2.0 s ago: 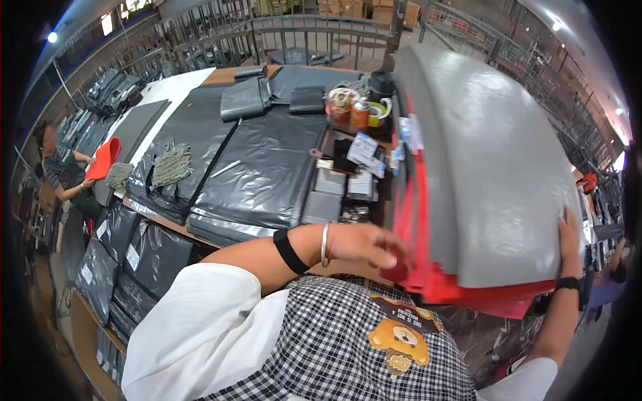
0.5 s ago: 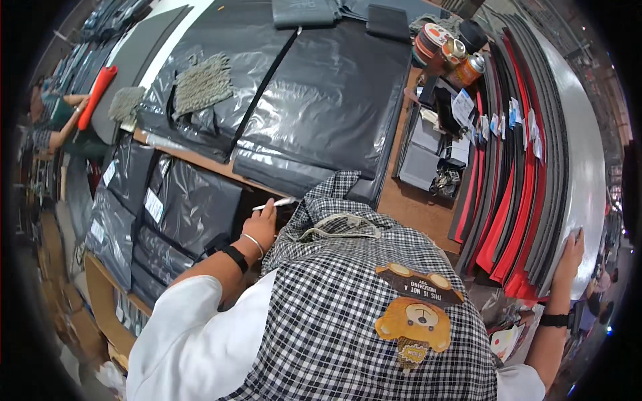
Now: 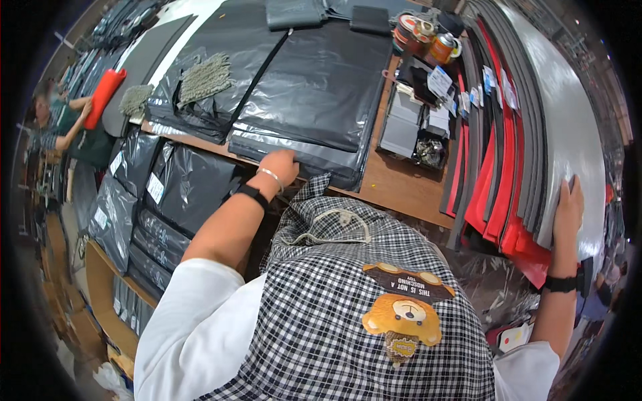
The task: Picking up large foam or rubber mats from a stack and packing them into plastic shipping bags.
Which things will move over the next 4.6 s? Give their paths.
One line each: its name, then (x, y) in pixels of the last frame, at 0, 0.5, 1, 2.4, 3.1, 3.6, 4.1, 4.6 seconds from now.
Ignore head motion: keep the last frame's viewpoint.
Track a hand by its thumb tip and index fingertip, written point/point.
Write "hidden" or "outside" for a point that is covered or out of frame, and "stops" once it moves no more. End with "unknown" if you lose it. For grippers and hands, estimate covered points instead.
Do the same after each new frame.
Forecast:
black plastic shipping bag: (316, 95) (321, 86) (324, 77) (329, 72) (330, 70) (341, 69) (343, 75) (334, 81)
left hand: (295, 165)/(291, 158) (303, 135)/(310, 126) (299, 112)/(300, 107) (328, 101)/(330, 99) (330, 102)/(330, 100) (339, 112)/(332, 103) (323, 137)/(321, 134) (318, 146)/(320, 137)
right hand: (567, 183)/(577, 177) (570, 194)/(579, 185) (573, 204)/(582, 192) (570, 206)/(580, 193) (568, 201)/(579, 191) (557, 200)/(571, 195) (555, 185)/(571, 184) (554, 182)/(568, 182)

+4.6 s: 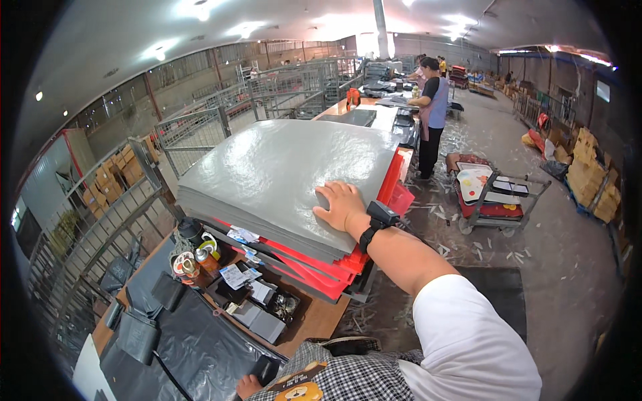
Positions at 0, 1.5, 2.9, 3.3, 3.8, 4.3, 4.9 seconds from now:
gray textured mat with glossy backing: (296, 165) (269, 171) (273, 162) (273, 180) (267, 154) (287, 146) (309, 143)
bunch of gray mats: (261, 223) (261, 223) (261, 223) (268, 223) (283, 185) (294, 199) (300, 197)
left hand: (263, 381)/(256, 377) (277, 396)/(263, 379) outside/(324, 399) (273, 340)/(272, 335) (257, 257)/(250, 247) (259, 223)/(252, 210) (265, 221)/(266, 210)
right hand: (317, 209)/(321, 189) (341, 212)/(342, 199) (338, 196)/(346, 174) (343, 238)/(330, 207) (342, 159)/(346, 154) (347, 157)/(350, 160) (343, 160)/(345, 167)

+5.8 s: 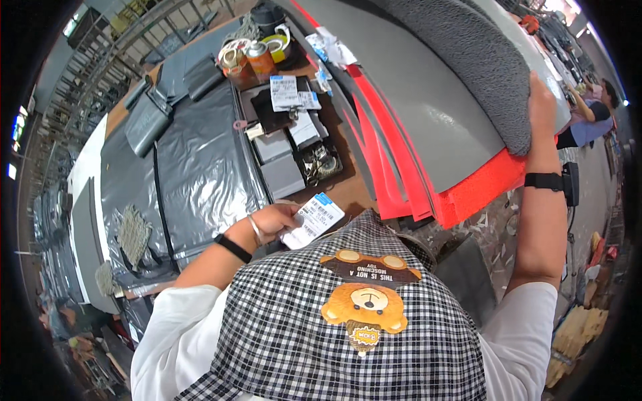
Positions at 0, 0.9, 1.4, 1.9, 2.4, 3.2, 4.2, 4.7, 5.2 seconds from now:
gray textured mat with glossy backing: (507, 40) (522, 60) (518, 54) (468, 9) (494, 31) (487, 38) (575, 148) (451, 36) (446, 38)
white shipping label: (313, 221) (338, 193) stops
small dark card: hidden hidden (266, 156) (259, 147) (251, 133) (244, 128) (555, 131) hidden hidden
bunch of gray mats: (441, 85) (444, 97) (443, 84) (415, 70) (460, 8) stops
left hand: (303, 224)/(317, 214) (318, 205)/(306, 198) (267, 161)/(266, 158) (268, 156)/(265, 156) (264, 153)/(262, 152) (253, 137)/(252, 138) (494, 252)/(533, 229) (379, 64)/(352, 61) (366, 90)/(371, 83)
right hand: (530, 73)/(529, 77) (537, 75)/(534, 76) (538, 74)/(535, 72) (534, 122)/(526, 108) (510, 155)/(522, 141) (519, 133)/(521, 107) unknown

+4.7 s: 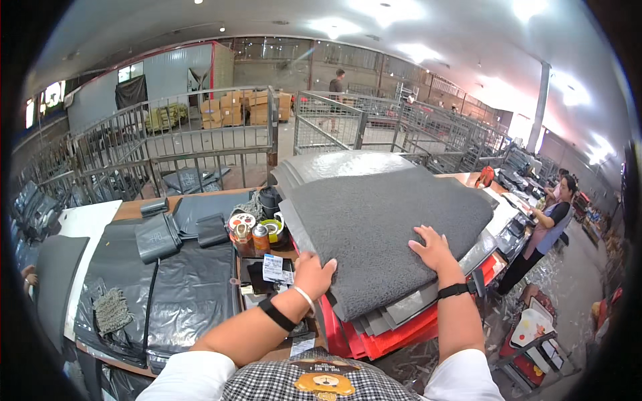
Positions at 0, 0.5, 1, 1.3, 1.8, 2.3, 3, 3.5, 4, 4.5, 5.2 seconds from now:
gray textured mat with glossy backing: (386, 233) (379, 237) (395, 235) (382, 239) (388, 251) (393, 246) (284, 293) (220, 356) (217, 363) (194, 357) (206, 351)
black plastic shipping bag: (196, 299) (196, 299) (196, 299) (196, 299) (196, 299) (196, 299) (196, 299) (184, 300) (187, 297) (179, 291) (174, 288)
left hand: (335, 258)/(320, 255) (322, 275)/(328, 271) (371, 124)/(394, 140) (445, 246)/(443, 248) (336, 240)/(354, 233) (381, 271)/(406, 246) (132, 385)/(144, 389) (189, 357)/(191, 347) (184, 347)/(186, 342) (167, 319)/(166, 315) (163, 305)/(161, 304)
right hand: (411, 243)/(417, 227) (415, 253)/(422, 238) (421, 288)/(419, 260) (460, 214)/(470, 200) (421, 240)/(431, 219) (402, 251)/(415, 244) (330, 346)/(339, 330) outside/(267, 398) outside/(264, 400) (236, 396)/(239, 385) (228, 379)/(241, 373)

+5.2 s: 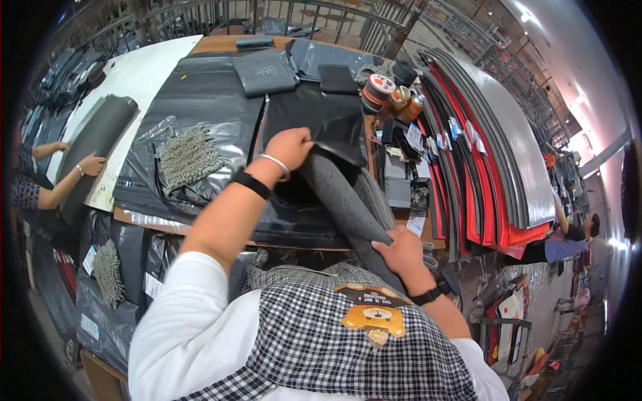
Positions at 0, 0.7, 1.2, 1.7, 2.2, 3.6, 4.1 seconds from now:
gray textured mat with glossy backing: (351, 211) (368, 227) (376, 224) (383, 218) (427, 180) (297, 244) (324, 176)
black plastic shipping bag: (313, 130) (314, 142) (315, 139) (312, 130) (395, 76) (306, 154) (335, 122)
left hand: (310, 148)/(305, 147) (319, 207)/(315, 198) (298, 210)/(308, 183) (297, 190)/(302, 182) (308, 208)/(299, 175) (255, 230)/(251, 229) (247, 147)/(252, 153)
right hand: (375, 245)/(387, 239) (371, 218)/(386, 210) (376, 209)/(390, 202) (388, 198)/(403, 194) (433, 169)/(446, 161) (355, 225)/(363, 213) (387, 162)/(382, 163)

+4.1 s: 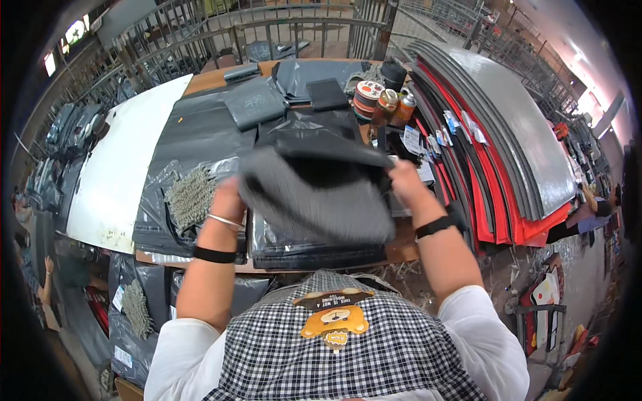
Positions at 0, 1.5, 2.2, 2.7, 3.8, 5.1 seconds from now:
black plastic shipping bag: (313, 145) (315, 206) (316, 211) (317, 211) (309, 194) (333, 191)
left hand: (234, 187)/(241, 191) (250, 268)/(264, 246) (258, 274)/(282, 269) (257, 276)/(281, 269) (262, 257)/(251, 253) (324, 251)/(319, 224)
right hand: (377, 173)/(374, 173) (389, 265)/(389, 266) (383, 268)/(385, 263) (393, 293)/(395, 293) (367, 250)/(367, 244) (423, 235)/(423, 243)

